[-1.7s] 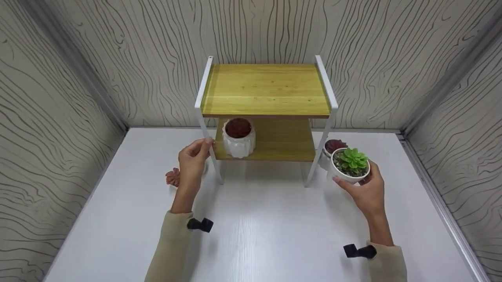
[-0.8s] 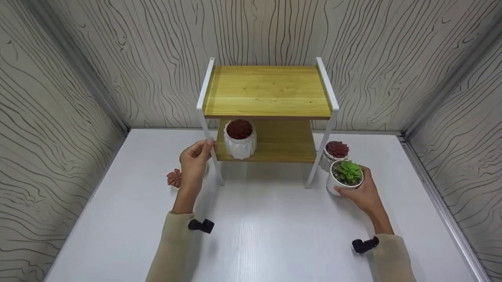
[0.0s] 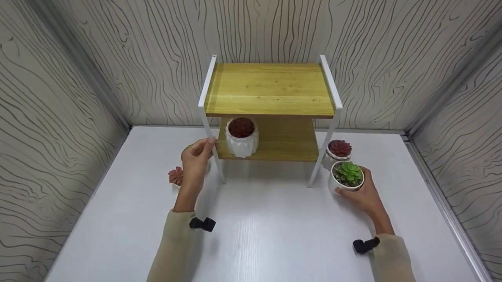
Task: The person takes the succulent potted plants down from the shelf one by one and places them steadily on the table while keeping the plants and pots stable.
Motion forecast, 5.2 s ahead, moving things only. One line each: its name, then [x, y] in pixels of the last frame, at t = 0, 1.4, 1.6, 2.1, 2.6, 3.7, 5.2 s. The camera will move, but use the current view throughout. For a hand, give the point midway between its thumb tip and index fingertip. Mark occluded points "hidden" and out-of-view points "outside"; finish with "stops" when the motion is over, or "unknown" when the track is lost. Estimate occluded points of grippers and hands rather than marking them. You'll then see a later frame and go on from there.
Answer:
left hand: [221, 146] [221, 147] [221, 148] [215, 147] [228, 149] [251, 146] [246, 136]
right hand: [352, 184] [358, 179] [358, 175] [354, 164] [343, 152] [331, 138] [334, 137]

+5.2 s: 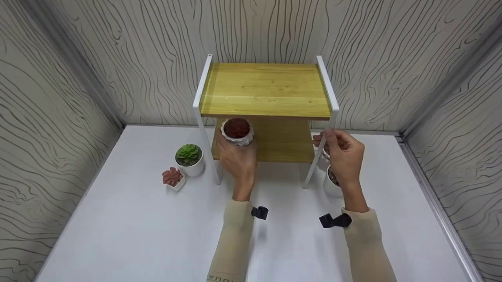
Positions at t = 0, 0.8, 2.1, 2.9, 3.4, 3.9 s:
red succulent in ribbed white pot: [237, 136] [237, 136] [242, 142] [239, 152] [230, 159] [217, 168]
left hand: [242, 137] [244, 138] [252, 145] [251, 156] [242, 165] [228, 174]

